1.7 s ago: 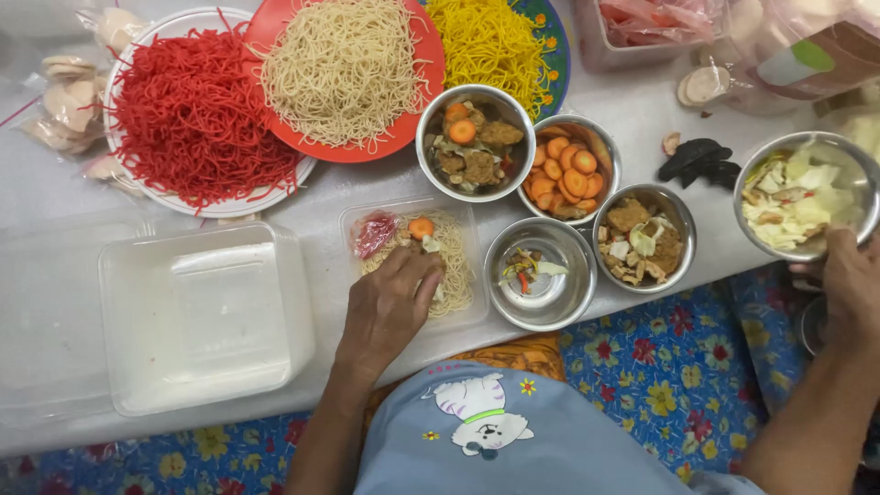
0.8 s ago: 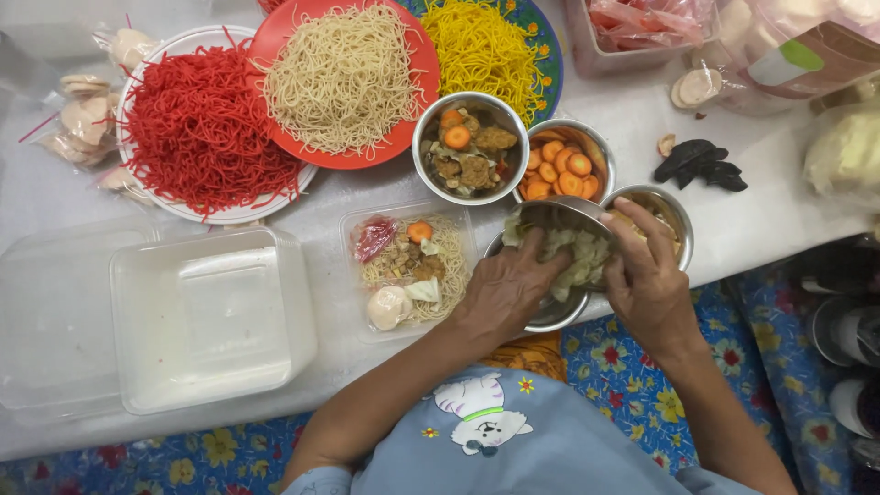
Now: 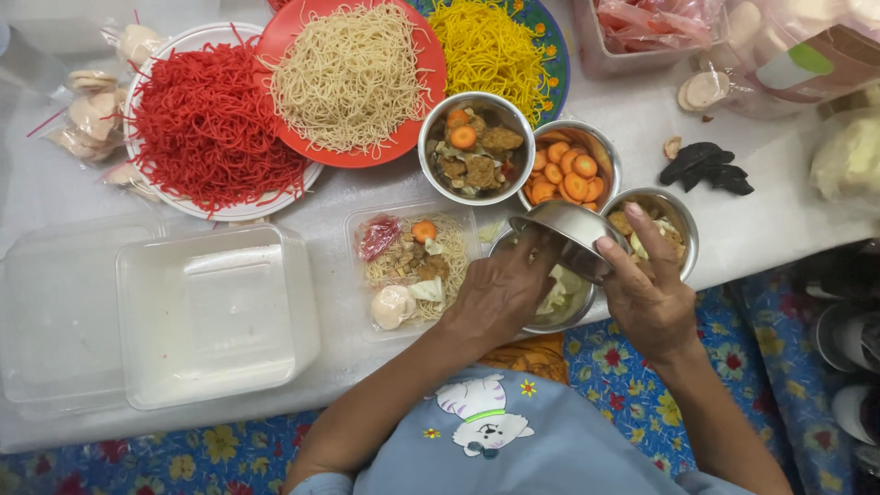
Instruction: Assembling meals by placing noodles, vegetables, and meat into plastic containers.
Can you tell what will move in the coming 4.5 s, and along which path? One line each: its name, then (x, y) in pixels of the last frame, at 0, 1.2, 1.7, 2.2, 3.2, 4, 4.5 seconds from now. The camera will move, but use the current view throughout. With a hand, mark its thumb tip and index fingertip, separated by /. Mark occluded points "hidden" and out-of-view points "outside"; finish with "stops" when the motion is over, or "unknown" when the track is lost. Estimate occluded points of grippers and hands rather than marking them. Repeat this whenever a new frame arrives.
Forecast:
steel bowl: (569, 238) (778, 229) (771, 226) (760, 231) stops
pile of chopped cabbage: (558, 292) (518, 277) stops
left hand: (549, 283)/(555, 252) (476, 247)/(479, 248) (497, 249)/(480, 263) (489, 262)/(475, 248) (444, 273)/(436, 270) (428, 276)/(425, 272) (401, 275)/(402, 264)
right hand: (612, 255)/(599, 236) (775, 247)/(848, 236) (734, 256)/(746, 259) (540, 246)/(522, 236) (498, 265)/(483, 236) (521, 274)/(505, 247) (511, 281)/(510, 257)

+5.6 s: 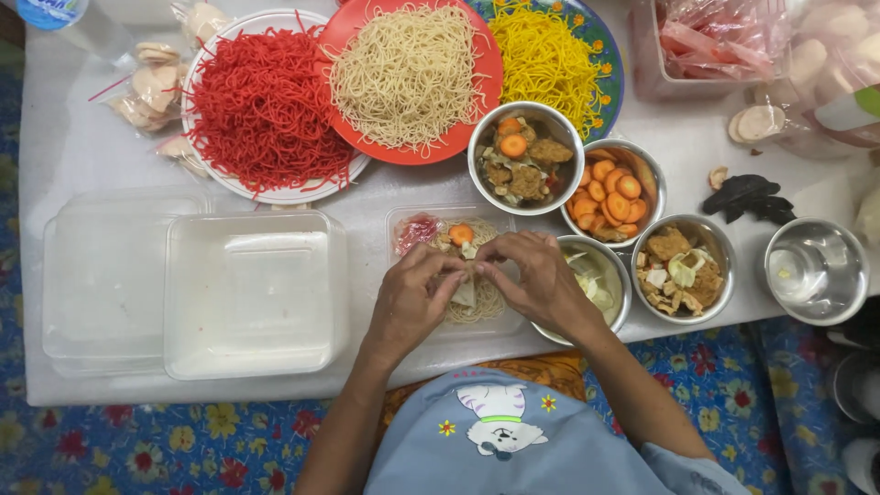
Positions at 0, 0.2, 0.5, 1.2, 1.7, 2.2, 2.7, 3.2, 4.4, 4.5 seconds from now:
left hand: (463, 277)/(466, 263) (478, 277)/(478, 271) (487, 278)/(478, 283) (427, 280)/(426, 267) (433, 282)/(437, 276) (427, 301)/(420, 293) (420, 297)/(416, 295) (406, 275)/(410, 277) (420, 267)/(428, 260) (428, 262)/(439, 251)
right hand: (479, 269)/(478, 265) (491, 268)/(495, 261) (504, 268)/(504, 261) (489, 284)/(498, 279) (492, 283)/(497, 277) (474, 297)/(479, 286) (475, 306)/(474, 291) (487, 274)/(484, 266) (506, 268)/(480, 255) (505, 266)/(477, 253)

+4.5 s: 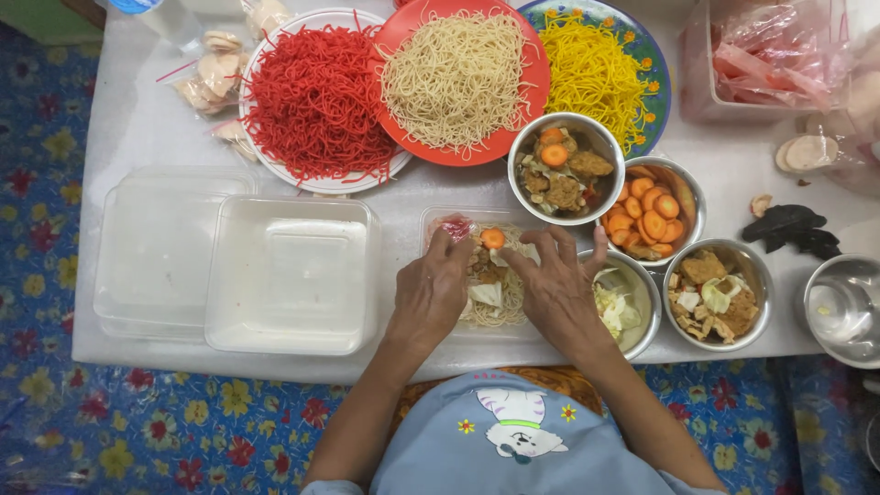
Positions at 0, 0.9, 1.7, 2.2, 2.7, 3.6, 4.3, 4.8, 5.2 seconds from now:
left hand: (459, 260)/(471, 250) (468, 257)/(484, 247) (448, 264)/(460, 260) (449, 265)/(465, 255) (452, 262)/(470, 252) (441, 303)/(442, 294) (428, 293)/(433, 293) (443, 281)/(457, 273) (450, 272)/(469, 264)
right hand: (535, 271)/(508, 256) (536, 273)/(509, 262) (510, 269)/(481, 252) (505, 270)/(475, 253) (509, 271)/(485, 254) (511, 300)/(513, 280) (524, 293)/(523, 279) (533, 292)/(533, 273) (539, 287)/(540, 266)

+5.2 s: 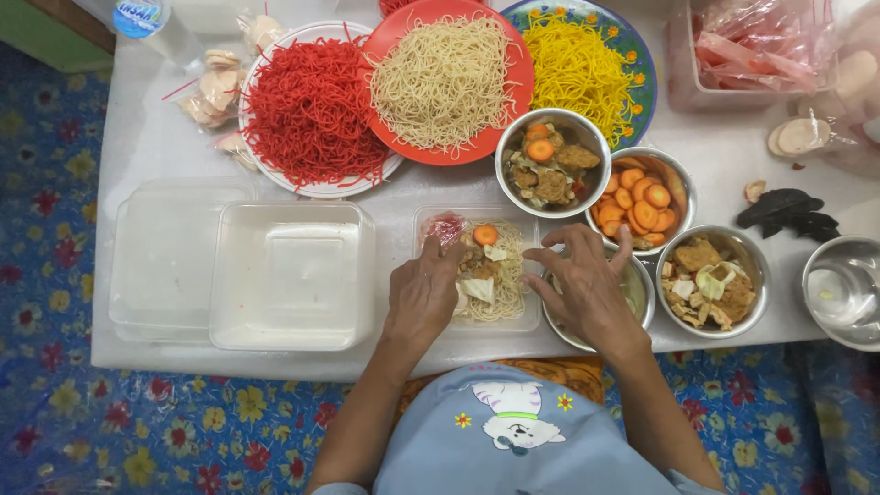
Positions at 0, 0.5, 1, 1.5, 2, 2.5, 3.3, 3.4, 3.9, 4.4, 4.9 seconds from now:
left hand: (440, 269)/(459, 260) (437, 276)/(457, 265) (441, 277)/(450, 275) (450, 278)/(452, 275) (447, 280)/(448, 276) (447, 281)/(448, 279) (472, 292)/(475, 282) (467, 288)/(467, 286) (465, 291)/(459, 286) stops

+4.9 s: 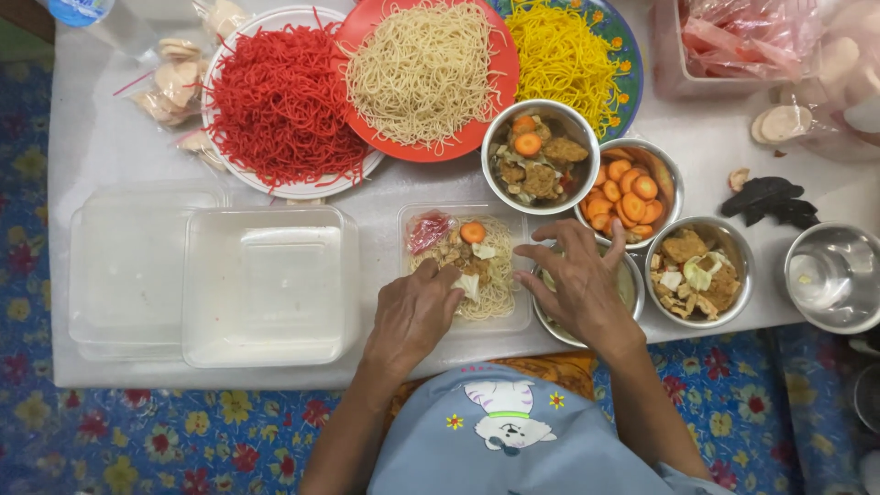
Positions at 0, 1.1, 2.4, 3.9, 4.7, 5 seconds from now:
left hand: (459, 292)/(451, 283) (428, 303)/(427, 284) (440, 269)/(451, 254) (54, 300)/(39, 292) (60, 301)/(78, 300) (49, 254)/(37, 250)
right hand: (520, 276)/(521, 256) (477, 307)/(473, 282) (483, 276)/(486, 256) (489, 289)/(480, 272) (498, 276)/(494, 258) (503, 272)/(497, 254)

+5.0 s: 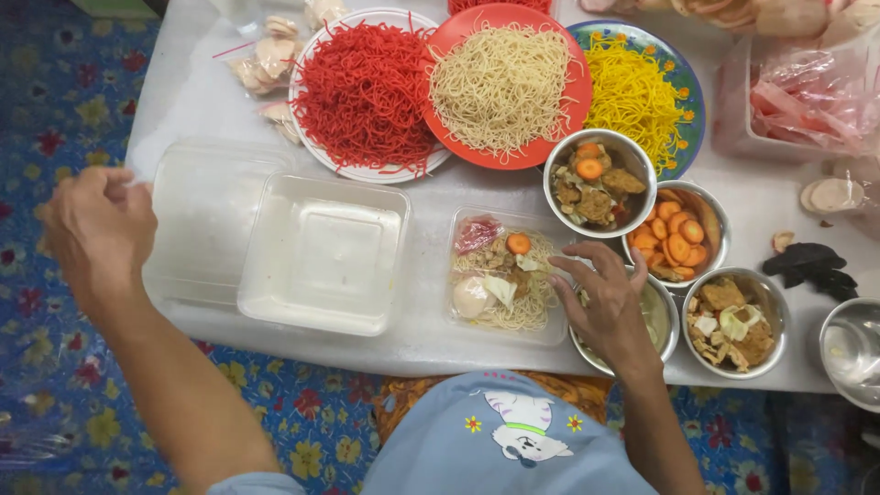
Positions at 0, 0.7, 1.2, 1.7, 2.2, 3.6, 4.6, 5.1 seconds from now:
clear plastic lid: (216, 220) (223, 220) (216, 219) (197, 219) (98, 179) (513, 292) (506, 276) (505, 277)
left hand: (138, 185)/(128, 180) (166, 191)/(137, 185) (148, 199)/(146, 197) (124, 189)/(133, 196) (24, 190)/(41, 198) (445, 278)/(457, 249) (449, 257)/(457, 230) (455, 266)/(458, 232)
right hand: (552, 282)/(550, 264) (552, 281)/(547, 264) (555, 281)/(553, 263) (562, 282)/(562, 264) (578, 280)/(579, 265) (581, 280)/(589, 247) (574, 278)/(578, 240) (575, 278)/(577, 244)

